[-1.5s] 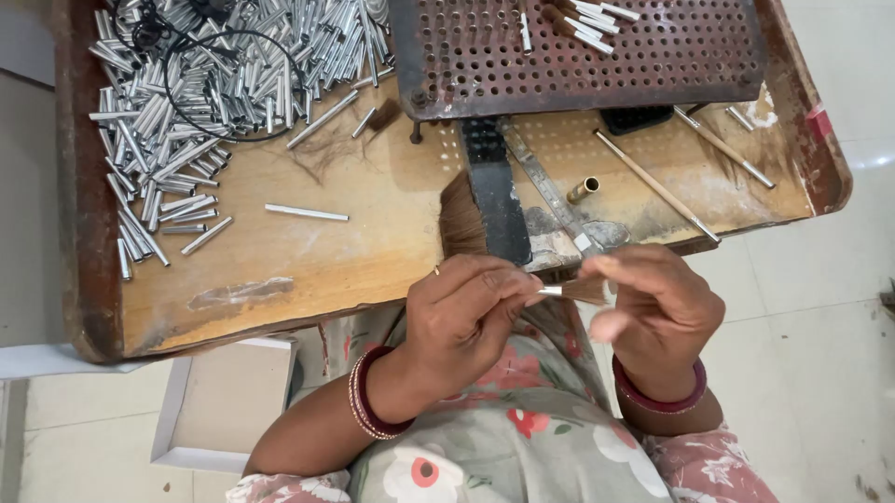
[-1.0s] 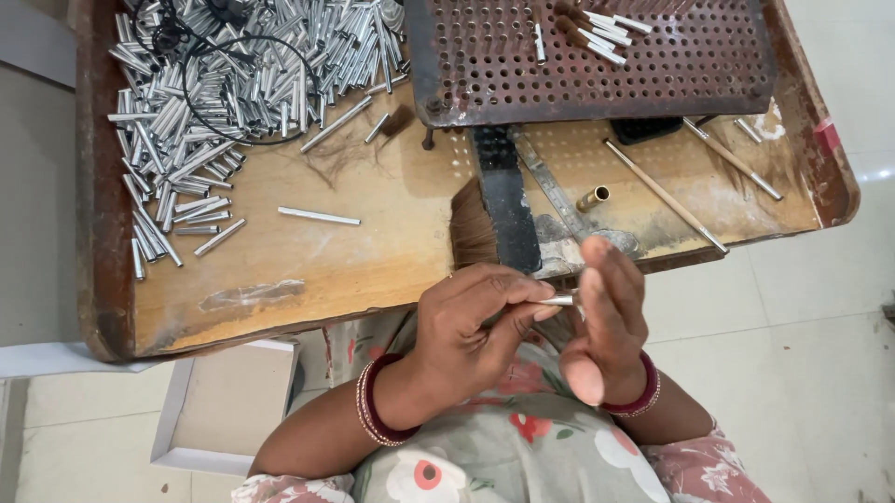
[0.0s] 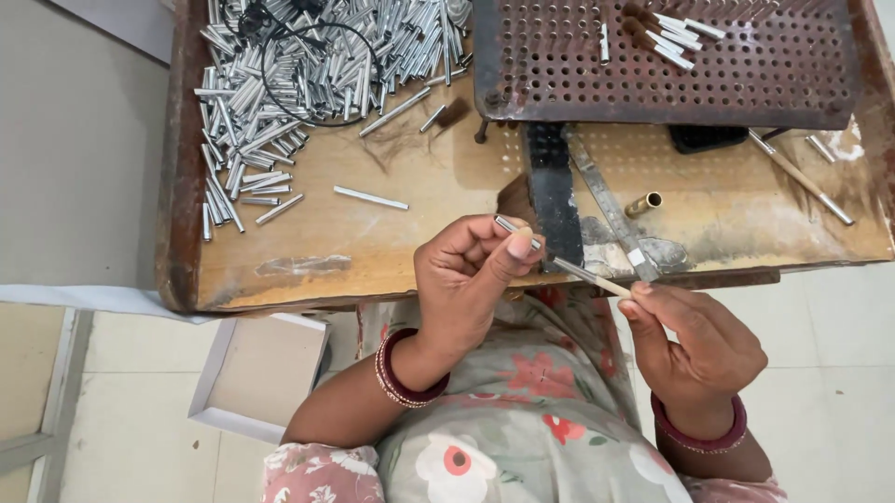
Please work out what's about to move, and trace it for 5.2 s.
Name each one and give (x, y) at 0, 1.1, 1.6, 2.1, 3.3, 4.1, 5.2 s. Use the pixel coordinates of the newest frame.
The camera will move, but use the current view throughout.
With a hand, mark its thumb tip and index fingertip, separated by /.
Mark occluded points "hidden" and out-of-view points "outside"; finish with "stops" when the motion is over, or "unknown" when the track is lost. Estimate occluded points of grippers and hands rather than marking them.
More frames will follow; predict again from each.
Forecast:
short silver ferrule with brown bristles: (517, 232) (595, 304) (593, 311) (587, 295) (652, 286) hidden hidden
thin wooden stick with metal tip: (615, 288) (721, 174) stops
left hand: (516, 242)/(520, 231) (576, 304)/(577, 284) (561, 285)/(566, 287) (598, 315)/(597, 305) (614, 364)/(587, 342) (549, 280)/(505, 185) (519, 267)/(510, 246)
right hand: (623, 296)/(646, 289) (595, 319)/(604, 296) (596, 328)/(612, 309) (578, 351)/(590, 330) (666, 299)/(670, 288) (574, 260)/(586, 243) (582, 252)/(591, 244)

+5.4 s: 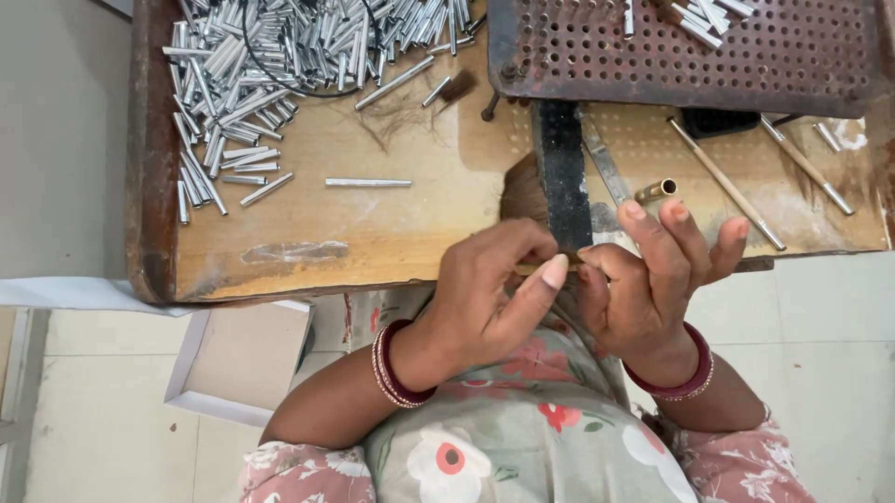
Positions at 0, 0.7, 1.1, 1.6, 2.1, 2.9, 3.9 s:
small brass cylinder: (656, 191) (656, 191) (674, 193) (675, 186) (657, 191) (668, 176) (662, 174)
tuft of brown bristles: (571, 265) (683, 193) (676, 191) (688, 178) (671, 184) (672, 174) (688, 202)
left hand: (556, 265)/(543, 253) (610, 276)/(592, 247) (656, 209)/(700, 116) (655, 204)/(717, 100) (525, 212)/(512, 188) (502, 182)/(486, 173) (599, 216)/(589, 180)
right hand: (589, 274)/(606, 265) (704, 190)/(701, 190) (689, 185)/(692, 188) (661, 241)/(727, 143) (662, 201)/(725, 148) (637, 187)/(666, 177) (739, 204)/(720, 197)

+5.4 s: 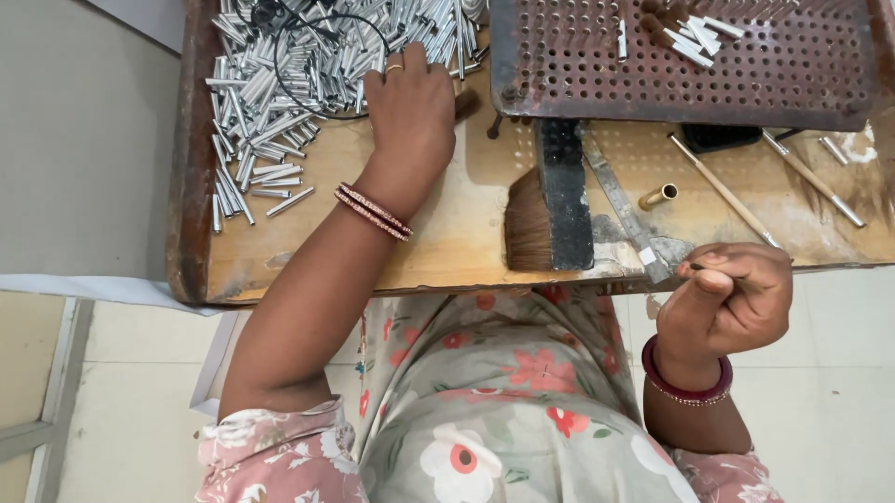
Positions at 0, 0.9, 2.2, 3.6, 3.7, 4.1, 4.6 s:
thin wooden stick with metal tip: (723, 190) (723, 190) (723, 190) (630, 286) (622, 285) (624, 276) (722, 185)
tuft of brown bristles: (699, 267) (648, 284) (634, 295) (550, 245) (551, 249) (519, 233) (583, 302)
short silver ferrule: hidden (634, 277) (620, 289) (526, 228) (529, 232) (541, 245) (601, 313)
left hand: (429, 110)/(436, 95) (596, 281)/(614, 263) (591, 291)/(596, 277) (525, 240)/(528, 224) (529, 242)/(530, 227) (544, 252)/(540, 247) (596, 320)/(600, 303)
right hand: (716, 265)/(717, 262) (678, 284)/(660, 274) (629, 300)/(651, 281) (643, 292)/(667, 294) (638, 294)/(662, 291) (632, 282)/(658, 277) (591, 325)/(608, 303)

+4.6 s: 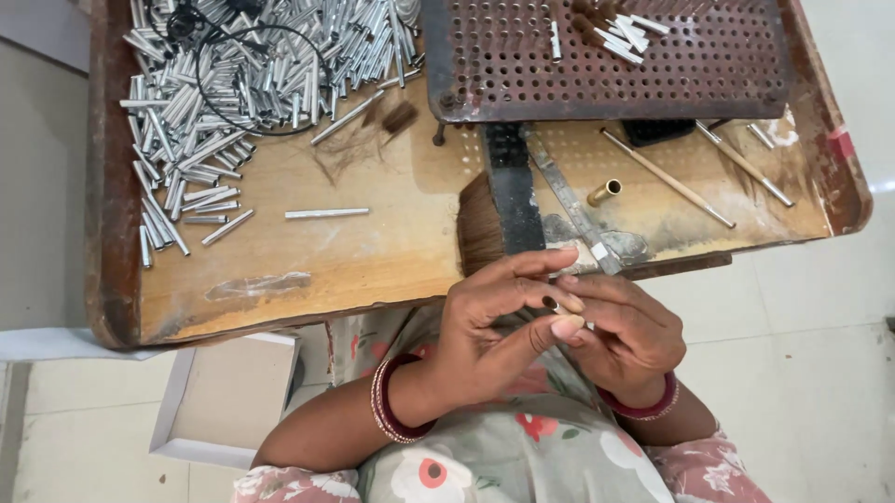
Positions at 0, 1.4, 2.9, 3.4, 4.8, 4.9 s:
tuft of brown bristles: (551, 302) (591, 291) hidden hidden hidden hidden
short silver ferrule: (568, 314) (591, 312) hidden hidden hidden hidden
left hand: (564, 321)/(567, 302) (582, 319)/(583, 306) (497, 274)/(468, 206) (499, 277)/(455, 187) (491, 278)/(488, 258) (492, 272)/(488, 256)
right hand: (561, 324)/(575, 300) (579, 332)/(605, 320) (703, 76)/(730, 73) (532, 276)/(544, 257) (508, 257)/(514, 255) (508, 256)/(514, 252)

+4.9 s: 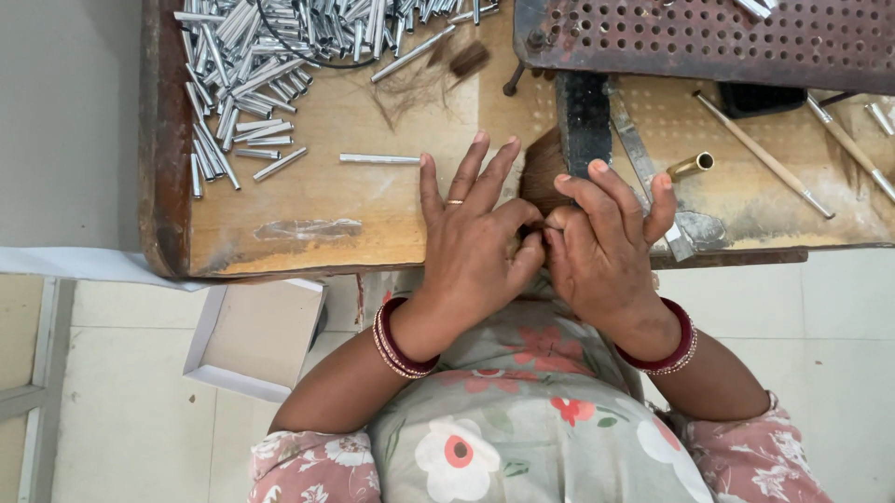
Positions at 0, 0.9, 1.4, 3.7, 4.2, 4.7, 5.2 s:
small brass cylinder: (691, 166) (691, 166) (691, 166) (716, 169) (722, 170) (710, 170) (710, 170)
tuft of brown bristles: (538, 226) (602, 263) (636, 271) (703, 164) (709, 166) (719, 164) (698, 249)
left hand: (533, 241)/(530, 224) (597, 264)/(586, 276) (624, 267)/(610, 281) (345, 425)/(364, 408) (451, 337)/(429, 341) (640, 285)/(634, 262) (686, 245)/(680, 237)
right hand: (551, 226)/(559, 222) (608, 270)/(617, 259) (625, 291)/(635, 254) (677, 174)/(706, 170) (670, 186)/(709, 172) (739, 147)/(744, 153) (734, 251)/(707, 249)

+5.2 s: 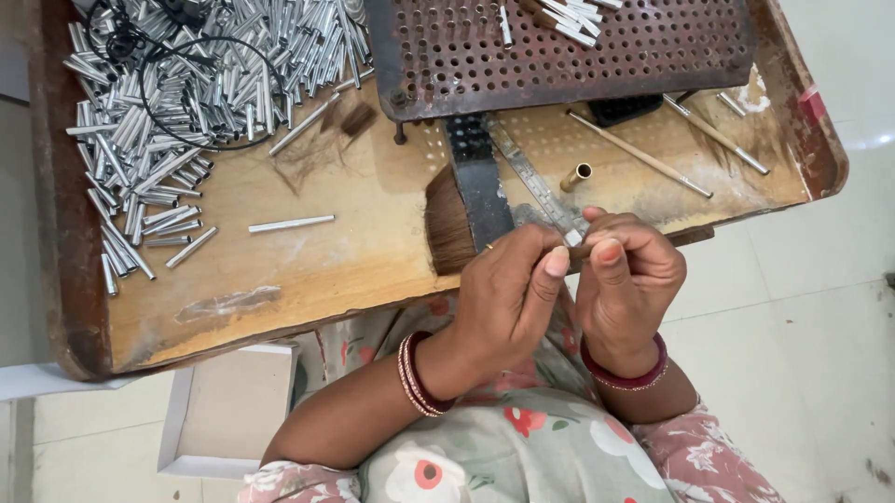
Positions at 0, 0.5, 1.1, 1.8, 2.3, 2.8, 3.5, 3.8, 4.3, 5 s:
tuft of brown bristles: (579, 254) (552, 274) (642, 243) (538, 289) (557, 289) (549, 302) (547, 297) (549, 302) (508, 291) (476, 266)
short silver ferrule: hidden hidden hidden (507, 278) (532, 292) (529, 301) (521, 300) (530, 303) (490, 290) (449, 251)
thin tapered silver ferrule: hidden hidden hidden hidden (505, 292) (500, 299) (485, 305) (496, 304) (553, 300) (269, 163)
left hand: (561, 253)/(560, 247) (546, 271)/(547, 277) (182, 217)/(192, 214) (490, 288)/(511, 266) (508, 296)/(509, 283) (505, 305)/(508, 292) (490, 305)/(496, 293) (510, 313)/(513, 299) (470, 292)/(476, 280) (445, 262)/(447, 247)
right hand: (608, 250)/(594, 251) (553, 271)/(568, 263) (652, 252)/(658, 236) (571, 280)/(572, 265) (584, 285)/(571, 277) (562, 302)/(560, 286) (548, 312)/(563, 275) (571, 405)/(565, 267) (561, 302)/(571, 284) (639, 164)/(657, 161)

